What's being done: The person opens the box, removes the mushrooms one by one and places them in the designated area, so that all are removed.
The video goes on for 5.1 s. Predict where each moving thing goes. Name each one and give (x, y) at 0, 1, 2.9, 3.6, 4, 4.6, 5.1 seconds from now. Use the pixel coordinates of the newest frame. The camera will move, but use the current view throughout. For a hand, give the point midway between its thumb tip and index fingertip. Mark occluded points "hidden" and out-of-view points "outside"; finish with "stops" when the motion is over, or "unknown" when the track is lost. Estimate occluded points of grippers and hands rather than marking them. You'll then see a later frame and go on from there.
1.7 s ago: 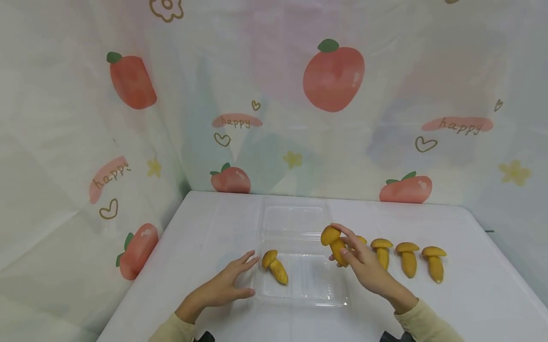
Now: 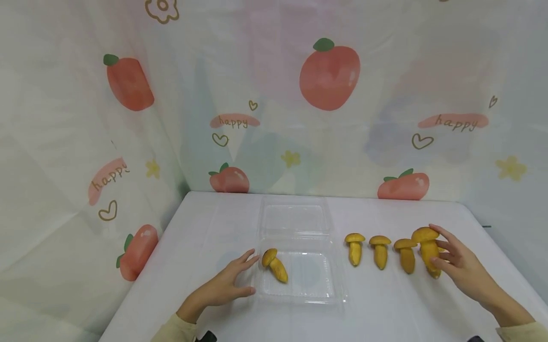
yellow toy mushroom: (428, 250) (460, 253) (459, 262) stops
right hand: (435, 239) (469, 241) (473, 246) (423, 241) (394, 244) (354, 247) (331, 252)

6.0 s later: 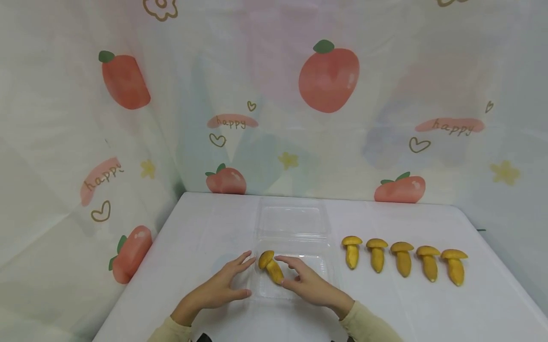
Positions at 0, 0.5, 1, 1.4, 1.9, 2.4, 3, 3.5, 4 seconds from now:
yellow toy mushroom: (271, 267) (272, 267) (270, 277) (275, 273) (288, 261) (304, 259) (335, 258) (365, 258) (393, 257)
right hand: (287, 267) (277, 266) (276, 272) (281, 270) (293, 261) (311, 258) (341, 256) (370, 254) (399, 252)

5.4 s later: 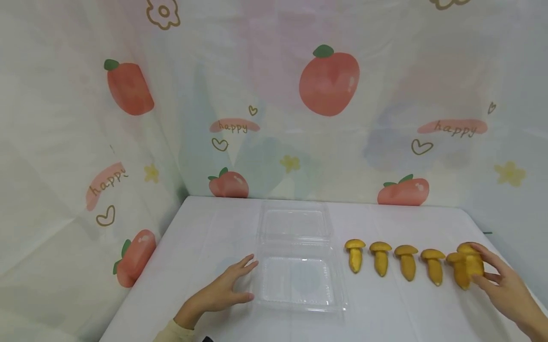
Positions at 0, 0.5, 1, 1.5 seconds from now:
yellow toy mushroom: (473, 260) (489, 265) (492, 270) (492, 277)
right hand: (477, 253) (497, 258) (499, 263) (501, 275)

